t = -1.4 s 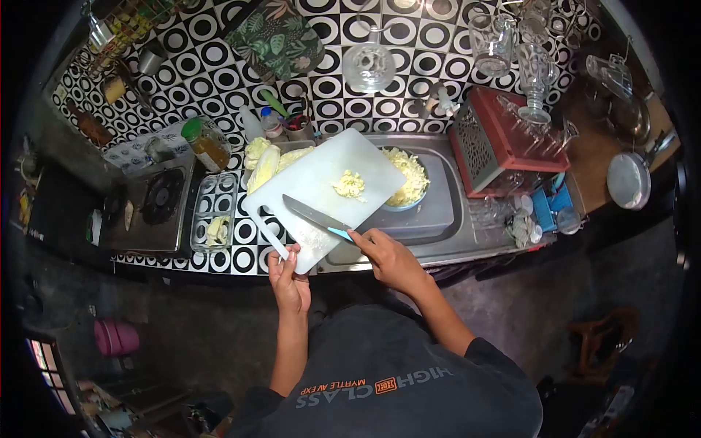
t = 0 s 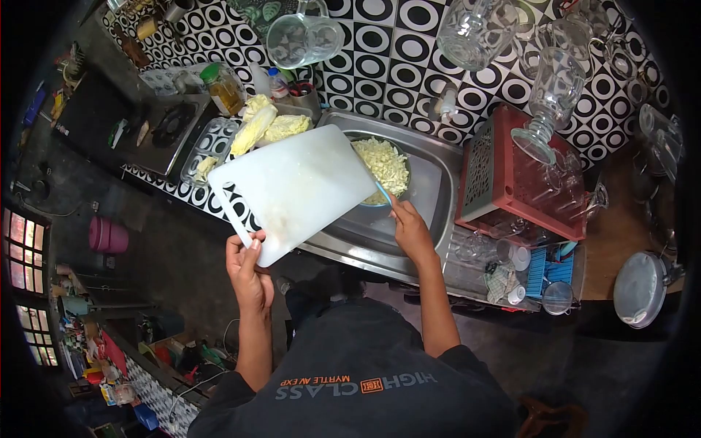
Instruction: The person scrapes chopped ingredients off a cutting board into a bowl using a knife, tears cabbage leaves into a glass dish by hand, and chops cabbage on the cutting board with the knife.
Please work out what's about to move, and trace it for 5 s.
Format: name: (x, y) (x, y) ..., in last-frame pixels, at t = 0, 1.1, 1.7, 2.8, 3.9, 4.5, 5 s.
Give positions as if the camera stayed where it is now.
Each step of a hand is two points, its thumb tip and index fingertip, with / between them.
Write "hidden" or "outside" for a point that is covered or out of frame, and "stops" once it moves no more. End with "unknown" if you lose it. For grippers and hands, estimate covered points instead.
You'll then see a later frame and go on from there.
white plastic cutting board: (294, 191) (292, 193) (269, 187) (255, 219) (242, 196) (248, 188) (256, 175)
kitchen knife with blue handle: (375, 181) (379, 171) (359, 187) (244, 207) (217, 204) (228, 184) (235, 167)
left hand: (254, 241)/(249, 236) (243, 245)/(239, 239) (206, 237)/(210, 232) (217, 212)/(222, 214) (233, 230)/(234, 208) (238, 215)/(240, 200) (242, 202)/(245, 187)
right hand: (395, 215)/(389, 193) (401, 208)/(393, 186) (394, 210)/(395, 189) (288, 238)/(297, 233) (266, 249)/(276, 232) (270, 234)/(280, 210) (272, 218)/(285, 194)

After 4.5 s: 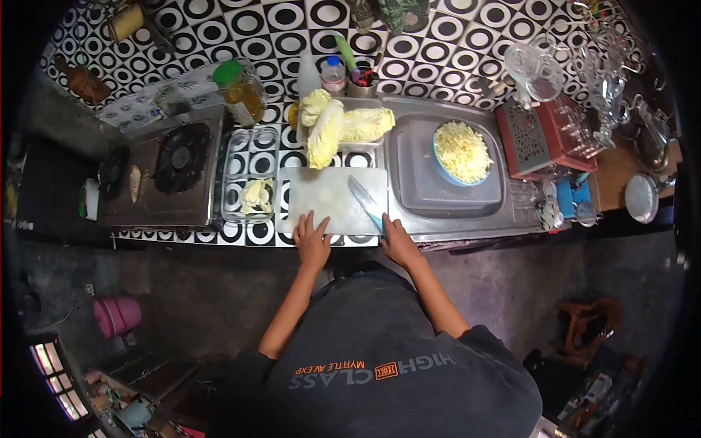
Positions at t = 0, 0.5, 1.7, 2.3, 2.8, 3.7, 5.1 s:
white plastic cutting board: (333, 201) (335, 183) (309, 174) stops
kitchen knife with blue handle: (369, 207) (369, 185) (295, 167) stops
bunch of pale cabbage leaves: (256, 195) (256, 195) (258, 195) (260, 190) (250, 172) (266, 160) (262, 145)
left hand: (330, 235)/(328, 218) (329, 219)/(326, 202) (254, 196)/(254, 185) (238, 191)/(242, 182) (234, 168)/(237, 159) (258, 158)/(256, 152) (252, 136)/(251, 128)
right hand: (384, 241)/(385, 213) (380, 224)/(382, 195) (324, 196)/(331, 176) (264, 202)/(263, 190) (248, 168)/(250, 160) (252, 157)/(262, 153) (252, 147)/(255, 129)

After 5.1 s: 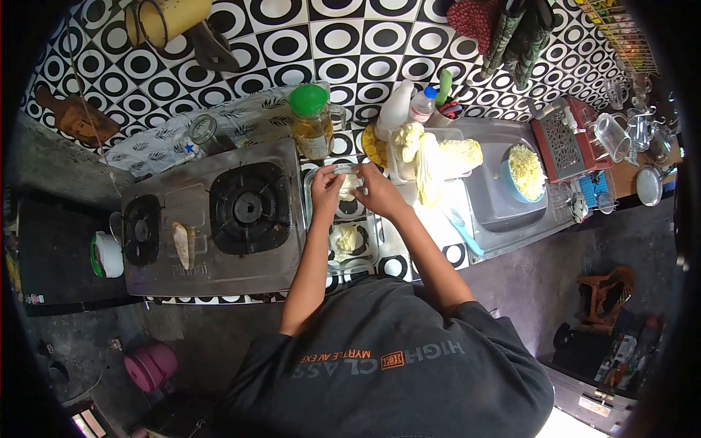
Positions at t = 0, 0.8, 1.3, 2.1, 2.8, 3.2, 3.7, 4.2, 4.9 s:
bunch of pale cabbage leaves: (348, 184) (354, 181) (347, 189) (347, 176) (355, 165) (348, 189) (348, 192) (348, 193) (346, 231)
left hand: (343, 176)/(337, 166) (349, 180)/(352, 173) (341, 195)/(339, 186) (344, 184)/(340, 176) (350, 174)/(344, 161) (346, 194)/(344, 188) (347, 194)/(344, 187) (348, 196)/(347, 189) (340, 227)/(339, 214)
right hand: (354, 192)/(355, 170) (353, 186)/(356, 176) (348, 196)/(348, 184) (349, 185)/(348, 170) (355, 173)/(354, 150) (349, 196)/(347, 180) (348, 201)/(345, 184) (351, 199)/(348, 182) (362, 235)/(360, 219)

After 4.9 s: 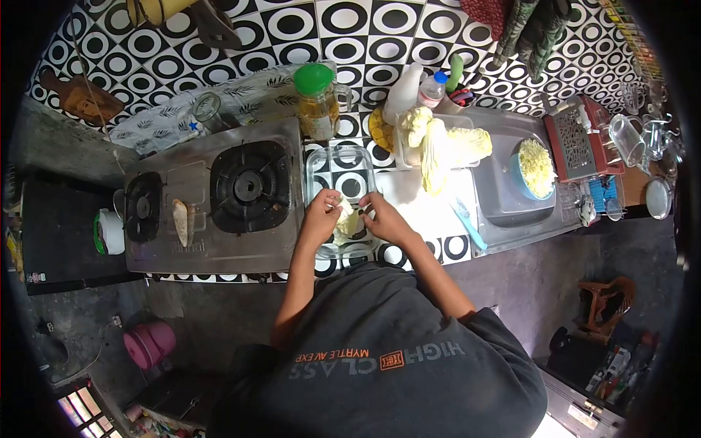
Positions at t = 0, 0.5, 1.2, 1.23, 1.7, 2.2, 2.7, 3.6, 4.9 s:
kitchen knife with blue handle: (466, 220) (466, 220) (466, 220) (466, 220) (466, 220) (466, 220) (466, 220) (490, 215) (457, 226)
bunch of pale cabbage leaves: (346, 214) (343, 220) (380, 224) (383, 224) (413, 233) (429, 209) stops
left hand: (340, 209)/(340, 196) (335, 220)/(336, 208) (378, 220)/(381, 206) (382, 221)/(385, 207) (421, 233)/(419, 222) (429, 215)/(429, 209) (432, 219)/(433, 212) (434, 227)/(432, 213) (438, 236)/(434, 222)
right hand: (363, 219)/(362, 202) (359, 232)/(353, 214) (400, 218)/(387, 203) (402, 220)/(389, 206) (431, 229)/(428, 224) (446, 211)/(445, 200) (458, 212)/(458, 191) (491, 237)/(489, 219) (470, 259)/(460, 234)

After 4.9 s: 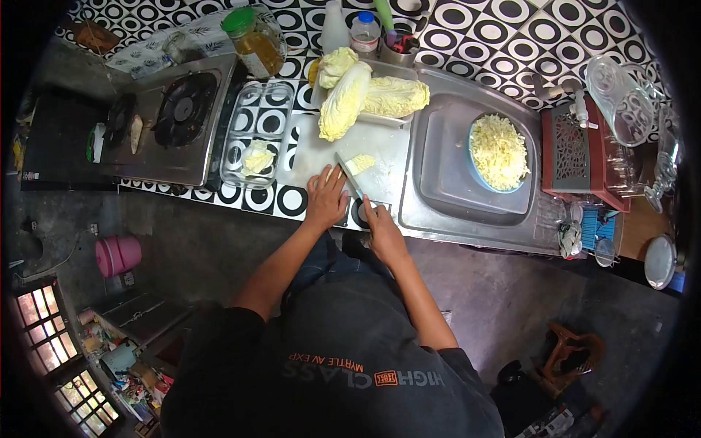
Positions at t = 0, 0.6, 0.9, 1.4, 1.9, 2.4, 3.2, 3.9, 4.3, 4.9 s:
kitchen knife with blue handle: (352, 181) (353, 182) (352, 178) (344, 166) (349, 170) (345, 165) (341, 168) (326, 168) (355, 182) (390, 178)
leafy cabbage piece: hidden hidden hidden hidden hidden hidden (335, 179) (264, 160) (259, 162) (259, 162)
left hand: (345, 193)/(344, 176) (345, 193)/(344, 175) (345, 193)/(345, 173) (344, 193)/(344, 172) (342, 189)/(345, 169) (341, 189)/(344, 174) (334, 185)/(337, 172) (262, 161)/(259, 149) (312, 169)/(314, 157) (341, 166)/(349, 161)
right hand: (376, 231)/(366, 197) (379, 232)/(367, 198) (377, 226)/(365, 191) (363, 202)/(353, 168) (369, 205)/(361, 174) (360, 191)/(349, 162) (359, 202)/(350, 171) (335, 199)/(335, 173) (359, 220)/(366, 198) (390, 220)/(399, 200)

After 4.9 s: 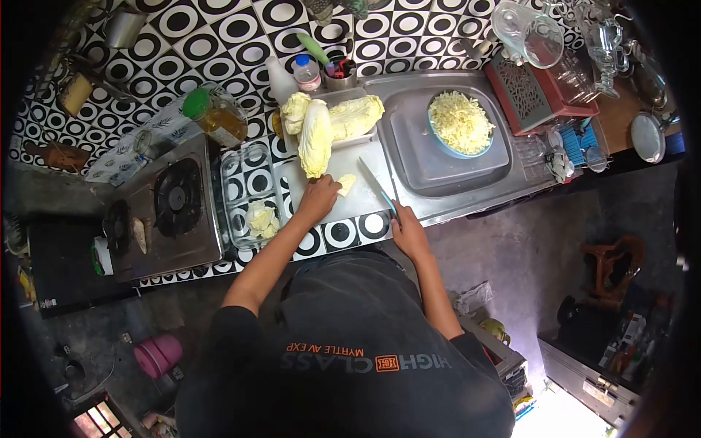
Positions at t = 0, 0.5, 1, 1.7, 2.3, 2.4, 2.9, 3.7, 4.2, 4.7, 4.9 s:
kitchen knife with blue handle: (379, 187) (362, 182) (359, 183) (360, 177) (360, 177) (360, 177) (360, 177) (368, 185) (365, 185) (351, 206) (344, 213)
bunch of pale cabbage leaves: (346, 184) (343, 206) (336, 202) (333, 198) (325, 195) (324, 193) (324, 192) (328, 196) stops
left hand: (334, 195)/(339, 188) (338, 208)/(332, 202) (334, 202)/(330, 199) (329, 202)/(325, 196) (317, 196)/(314, 189) (318, 194)/(315, 187) (318, 189)/(314, 184) (319, 199)/(323, 194) (322, 208)/(325, 198) (328, 216)/(328, 199) (330, 217)/(327, 199)
right hand: (395, 222)/(395, 202) (384, 209)/(379, 188) (382, 205)/(374, 182) (367, 184)/(366, 180) (335, 187)/(330, 176) (330, 188)/(326, 177) (323, 187)/(323, 182) (375, 216)/(386, 199) (373, 214)/(381, 203) (364, 239)/(370, 226) (356, 246)/(361, 234)

